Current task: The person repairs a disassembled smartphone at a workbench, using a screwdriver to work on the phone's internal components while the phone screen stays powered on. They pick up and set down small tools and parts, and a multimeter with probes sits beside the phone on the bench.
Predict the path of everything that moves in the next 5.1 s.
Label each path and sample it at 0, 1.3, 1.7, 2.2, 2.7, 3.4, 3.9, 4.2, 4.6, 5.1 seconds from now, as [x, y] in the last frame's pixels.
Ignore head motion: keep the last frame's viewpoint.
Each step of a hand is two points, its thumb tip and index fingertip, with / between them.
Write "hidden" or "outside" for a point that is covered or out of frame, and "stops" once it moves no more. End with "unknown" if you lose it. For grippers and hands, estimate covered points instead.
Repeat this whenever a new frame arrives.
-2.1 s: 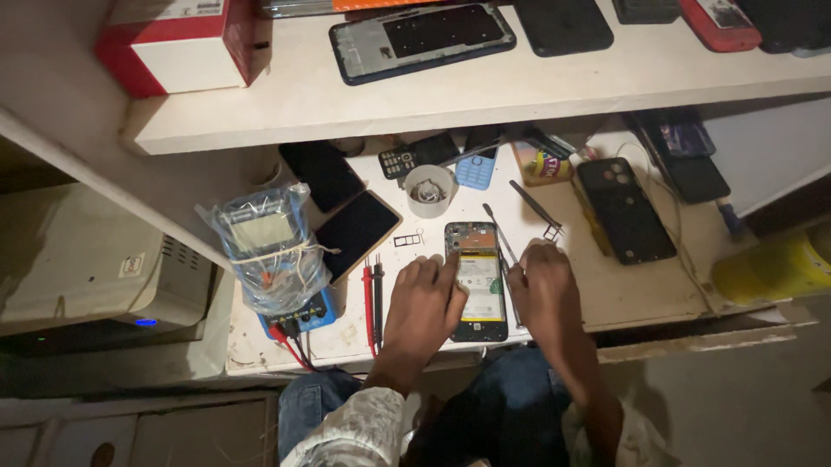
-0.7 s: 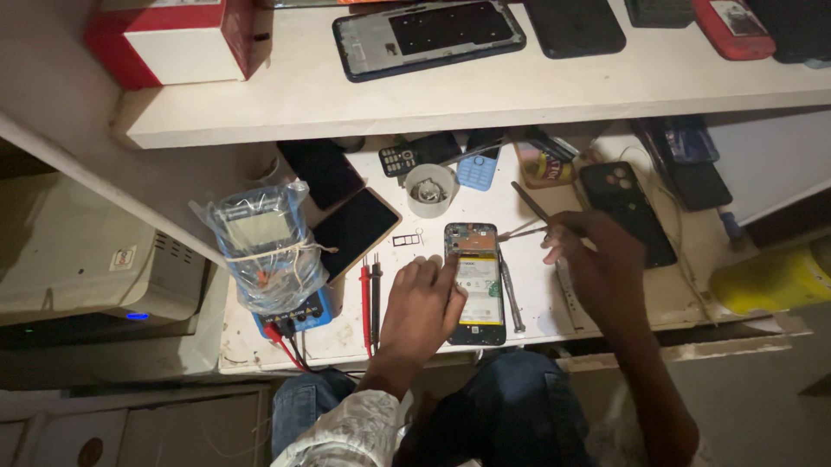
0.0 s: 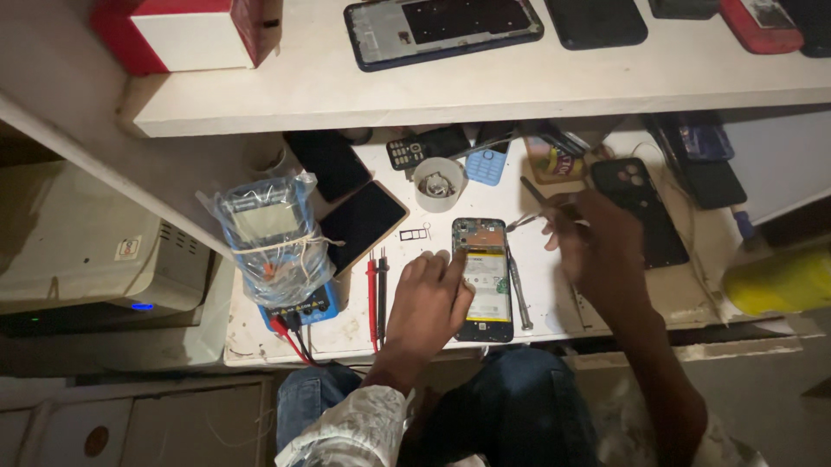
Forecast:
flat metal pry tool: [551, 211] [572, 224] [569, 228] [557, 223] [541, 225] [516, 201] [460, 230] [503, 211] [564, 210] [577, 223]
right hand: [550, 217]/[554, 218] [592, 231]/[582, 227] [580, 247]/[571, 237] [567, 229]/[554, 228] [544, 239]/[540, 226] [519, 200]/[519, 201] [454, 201]/[455, 194] [491, 196]/[498, 197] [584, 195]/[577, 202] [592, 242]/[583, 233]

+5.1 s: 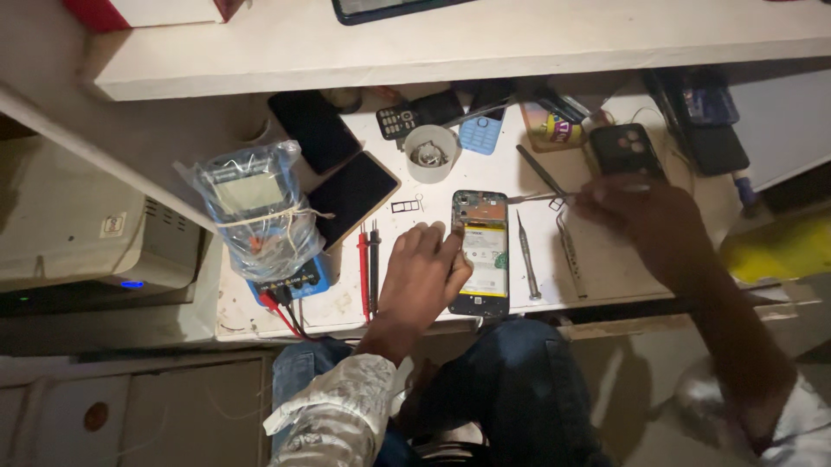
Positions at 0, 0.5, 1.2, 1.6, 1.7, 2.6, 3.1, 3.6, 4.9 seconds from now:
flat metal pry tool: [575, 193] [566, 198] [580, 198] [504, 175] [492, 188] [482, 191] [485, 204] [475, 209] hidden
left hand: [465, 264]/[457, 229] [462, 263]/[454, 227] [460, 258]/[455, 231] [461, 259]/[456, 224] [463, 260]/[457, 226] [468, 261]/[460, 233] [462, 259]/[457, 237] [453, 262]/[454, 246] [426, 247]/[408, 215]
right hand: [589, 213]/[581, 204] [589, 221]/[579, 209] [620, 190]/[610, 189] [510, 194]/[498, 185] [495, 197]/[484, 183] [477, 212]/[487, 198] [479, 221]/[483, 199] [477, 232]/[471, 208] [458, 298]/[481, 259]

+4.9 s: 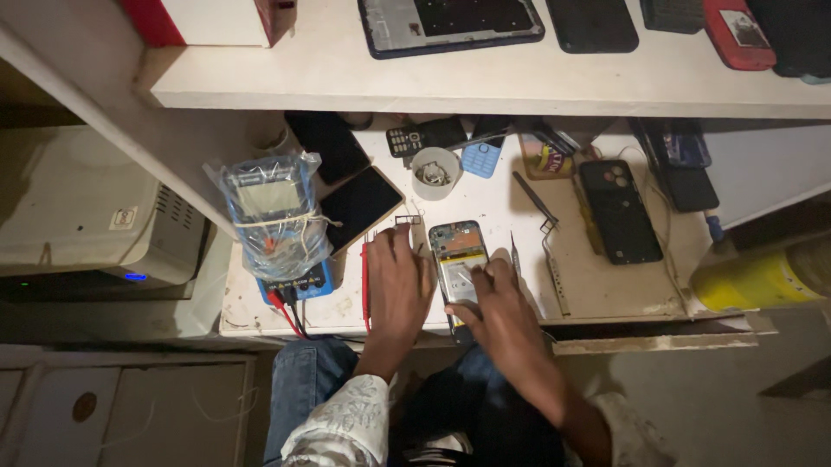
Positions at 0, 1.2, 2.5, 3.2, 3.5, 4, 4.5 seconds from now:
flat metal pry tool: hidden [530, 236] [531, 268] [516, 252] [506, 286] [504, 309] [499, 314]
left hand: [422, 259]/[407, 227] [441, 260]/[429, 244] [457, 271]/[438, 230] [459, 272]/[442, 234] [459, 270]/[440, 232] [459, 270]/[439, 230] [459, 271]/[437, 226]
right hand: [449, 309]/[473, 274] [544, 264]/[524, 251] [501, 269]/[497, 269] [493, 258]/[494, 264] [490, 275]/[487, 271] [487, 290]/[485, 273] [490, 300]/[477, 276]

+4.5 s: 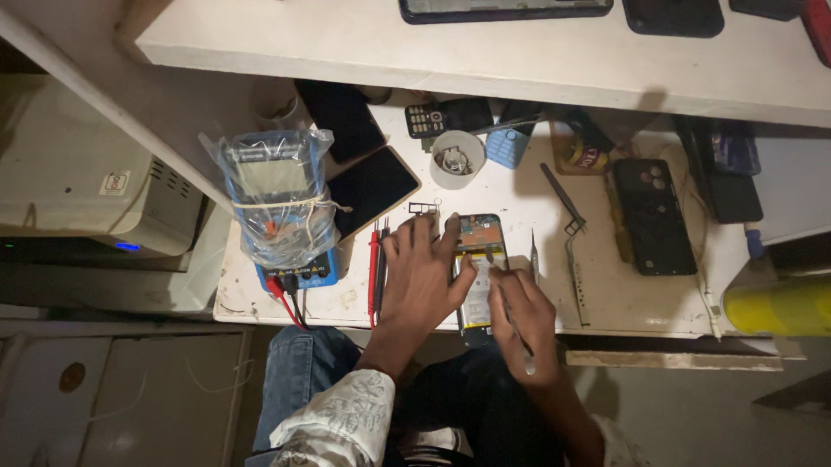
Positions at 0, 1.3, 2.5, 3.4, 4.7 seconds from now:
left hand: [470, 264]/[450, 214] [465, 238]/[491, 211] [506, 211]/[510, 209] [498, 213]/[497, 217] [498, 218]/[503, 213]
right hand: [502, 299]/[491, 273] [484, 285]/[479, 269] [483, 285]/[480, 274] [484, 285]/[485, 273] [494, 292]/[494, 278]

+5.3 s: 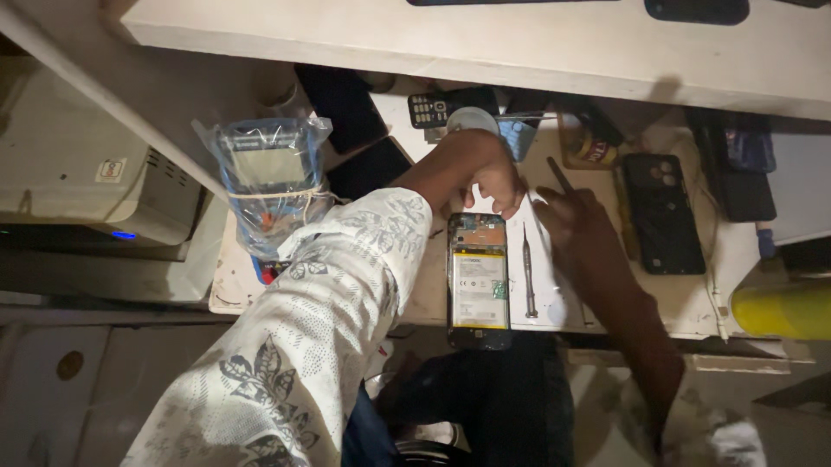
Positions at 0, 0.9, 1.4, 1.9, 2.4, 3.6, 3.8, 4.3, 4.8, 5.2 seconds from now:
silver precision screwdriver: [528, 272] [556, 277] [532, 236] [512, 224] [504, 219] [500, 217] [500, 217] [493, 214] [495, 217] [493, 226]
left hand: [492, 215]/[507, 220] [492, 215]/[508, 218] [493, 213]/[511, 222] [503, 218]/[511, 211] [514, 216]/[507, 214] [512, 212]/[506, 203] [511, 211]/[505, 203] [514, 200]/[502, 199] [507, 208]/[503, 206] [511, 215]/[502, 206]
right hand: [554, 239]/[535, 205] [587, 280]/[586, 269] [546, 247]/[550, 231] [519, 232]/[519, 211] [512, 230]/[511, 210] [516, 226]/[514, 208] [514, 227]/[511, 207] [505, 221]/[505, 207] [500, 235]/[492, 202] [500, 228]/[501, 191]

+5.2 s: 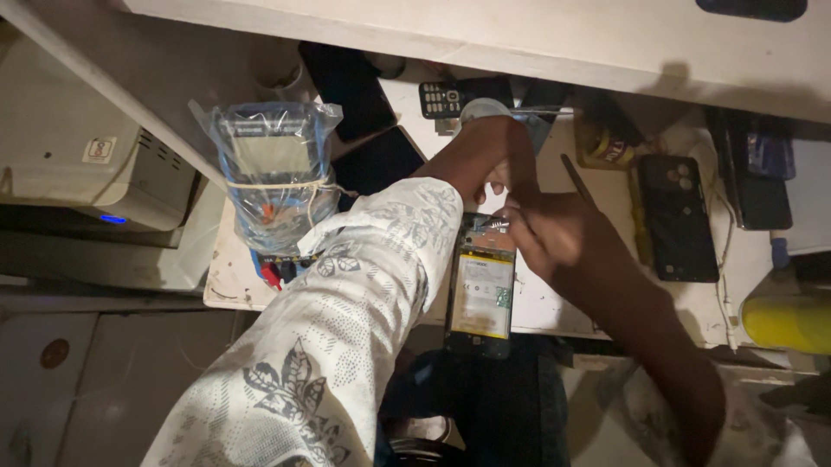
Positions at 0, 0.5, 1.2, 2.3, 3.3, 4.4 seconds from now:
silver precision screwdriver: [505, 226] [512, 225] [547, 228] [538, 249] [540, 257] [539, 259]
left hand: [517, 211]/[507, 202] [508, 212]/[503, 208] [509, 212]/[517, 212] [481, 277]/[483, 231] [479, 281]/[480, 235] [477, 279]/[475, 231]
right hand: [509, 226]/[512, 188] [504, 250]/[508, 210] [566, 236]/[571, 218] [562, 264]/[557, 252] [549, 271]/[550, 259] [549, 274]/[550, 263]

